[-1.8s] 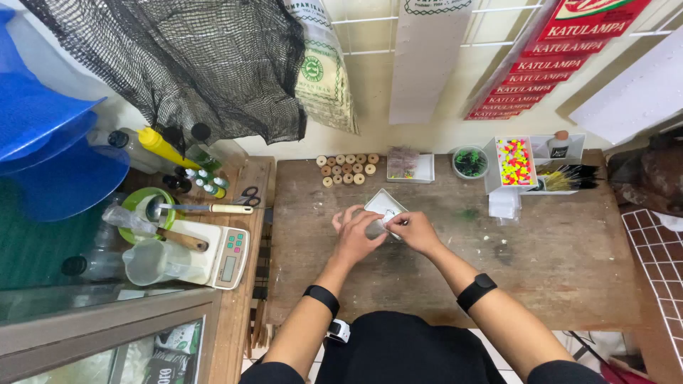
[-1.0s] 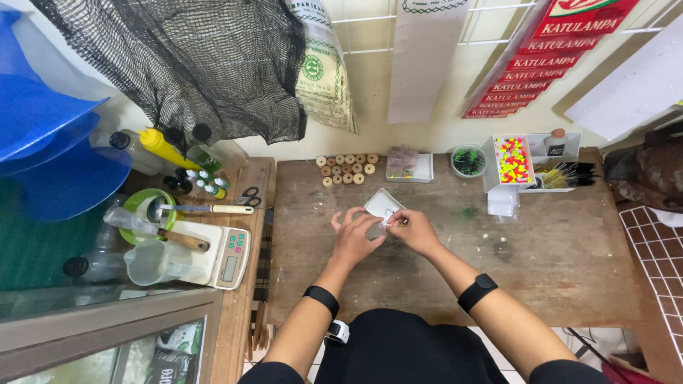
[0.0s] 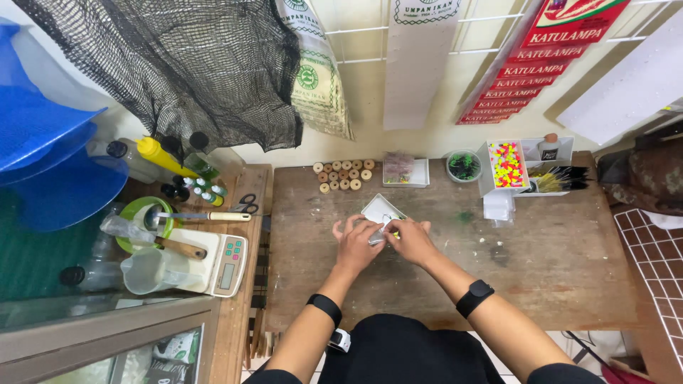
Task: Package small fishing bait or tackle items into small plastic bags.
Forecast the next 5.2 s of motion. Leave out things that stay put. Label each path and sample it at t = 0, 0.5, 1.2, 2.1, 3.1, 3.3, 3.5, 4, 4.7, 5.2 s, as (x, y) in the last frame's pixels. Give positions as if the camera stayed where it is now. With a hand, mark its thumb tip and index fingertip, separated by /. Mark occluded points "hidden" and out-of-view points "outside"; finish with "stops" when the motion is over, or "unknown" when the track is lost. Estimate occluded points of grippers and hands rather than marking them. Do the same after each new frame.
right hand: (385, 236)/(387, 234) (387, 237)/(388, 233) (386, 235)/(386, 232) (388, 236)/(389, 234) (391, 227)/(390, 223) (391, 227)/(389, 225) (389, 222)/(390, 220) (390, 224)/(389, 220) (388, 217)/(389, 215) (393, 215)/(391, 214)

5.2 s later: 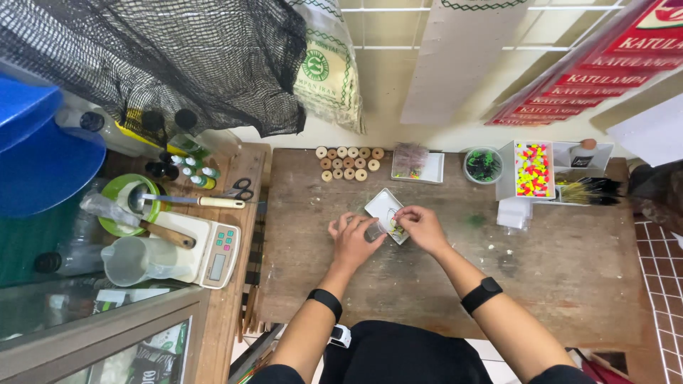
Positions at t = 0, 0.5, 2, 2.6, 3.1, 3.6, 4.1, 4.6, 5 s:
right hand: (400, 218)/(397, 216) (394, 226)/(390, 221) (389, 235)/(387, 231) (391, 236)/(387, 227) (394, 229)/(393, 223) (390, 230)/(393, 227) (388, 234)/(386, 233) (391, 229)/(392, 224) (388, 237)/(382, 230)

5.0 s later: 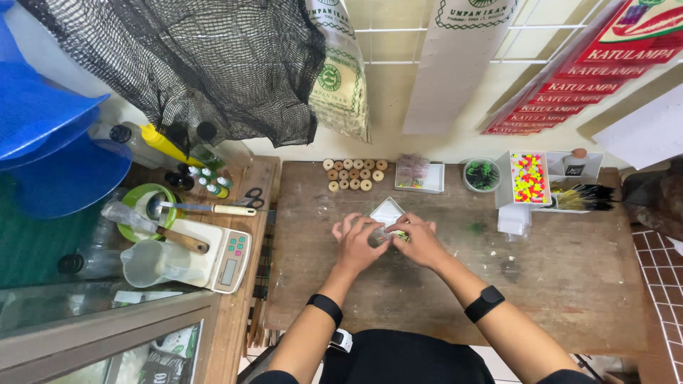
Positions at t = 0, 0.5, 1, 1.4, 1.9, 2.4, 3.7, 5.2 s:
left hand: (389, 242)/(382, 227) (385, 244)/(379, 226) (378, 244)/(374, 229) (377, 245)/(372, 230) (383, 247)/(376, 231) (388, 247)/(381, 231) (395, 255)/(391, 237) (386, 248)/(379, 233)
right hand: (393, 240)/(388, 233) (391, 243)/(386, 234) (405, 231)/(406, 226) (398, 228)/(398, 228) (401, 223)/(402, 220) (400, 233)/(399, 229) (397, 244)/(400, 242) (411, 243)/(409, 235)

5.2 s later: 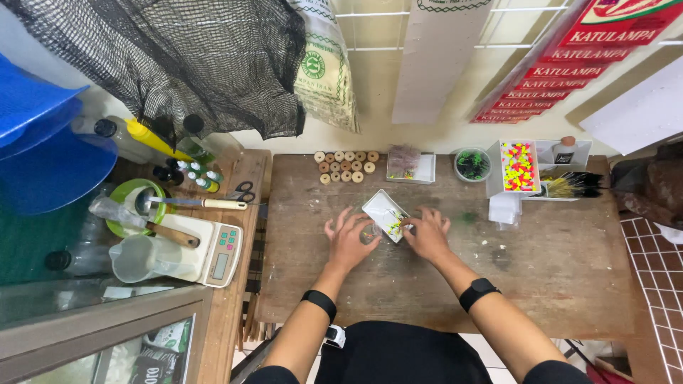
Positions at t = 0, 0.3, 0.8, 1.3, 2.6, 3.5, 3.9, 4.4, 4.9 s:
small clear plastic bag: (370, 233) (368, 233) (367, 232) (371, 230) (398, 240) (392, 239) (392, 238) (392, 246) (387, 256)
left hand: (379, 239)/(372, 225) (377, 239)/(371, 223) (375, 239)/(369, 223) (379, 238)/(373, 222) (406, 253)/(399, 236) (402, 247)/(395, 231) (400, 247)/(393, 231) (399, 256)/(393, 239) (392, 265)/(387, 248)
right hand: (404, 233)/(403, 226) (393, 229)/(393, 224) (389, 226)/(391, 222) (394, 222)/(396, 216) (416, 240)/(412, 232) (404, 238)/(401, 235) (410, 233)/(406, 230) (405, 245)/(405, 240) (405, 257)/(402, 251)

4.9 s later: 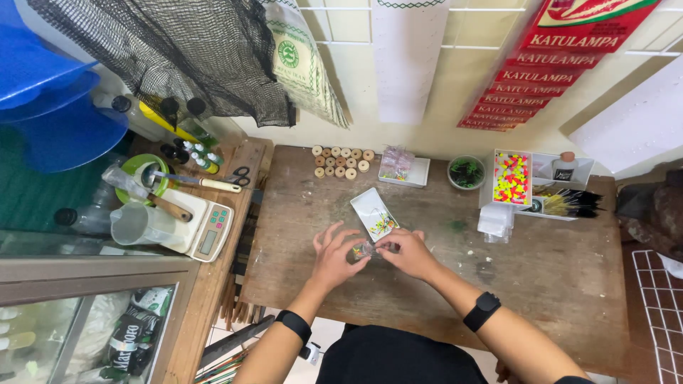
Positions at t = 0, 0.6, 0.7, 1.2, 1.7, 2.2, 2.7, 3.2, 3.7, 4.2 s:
small clear plastic bag: (363, 251) (363, 253) (363, 253) (363, 251) (363, 248) (367, 245) (376, 239) (364, 232) (369, 219) (372, 216)
left hand: (367, 260)/(363, 243) (369, 262)/(368, 245) (369, 262)/(367, 245) (369, 261)/(366, 244) (369, 257)/(366, 240) (374, 254)/(370, 236) (383, 249)/(380, 231) (371, 239)/(367, 224) (374, 224)/(368, 212) (380, 221)/(371, 207)
right hand: (379, 253)/(378, 248) (380, 256)/(377, 253) (381, 255)/(377, 252) (381, 259)/(373, 252) (384, 255)/(377, 245) (389, 253)/(379, 241) (395, 253)/(386, 239) (396, 233)/(392, 224) (380, 222)/(381, 218) (383, 219)/(385, 215)

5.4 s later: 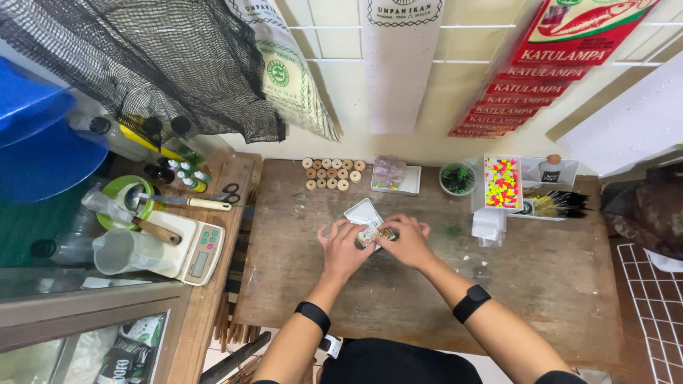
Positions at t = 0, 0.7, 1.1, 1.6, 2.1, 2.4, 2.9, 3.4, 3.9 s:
small clear plastic bag: (368, 236) (369, 241) (371, 243) (370, 244) (369, 243) (371, 241) (407, 178) (400, 172) (397, 170)
left hand: (374, 243)/(365, 229) (364, 237)/(361, 234) (368, 242)/(364, 238) (367, 242)/(365, 238) (362, 240)/(361, 236) (364, 239)/(362, 233) (370, 212)/(371, 192) (383, 201)/(384, 178) (384, 204)/(386, 182)
right hand: (377, 241)/(381, 231) (378, 235)/(380, 234) (374, 240)/(377, 237) (374, 242)/(377, 239) (375, 242)/(378, 240) (379, 235)/(382, 234) (405, 179)/(408, 176) (400, 176)/(403, 172) (400, 185)/(409, 169)

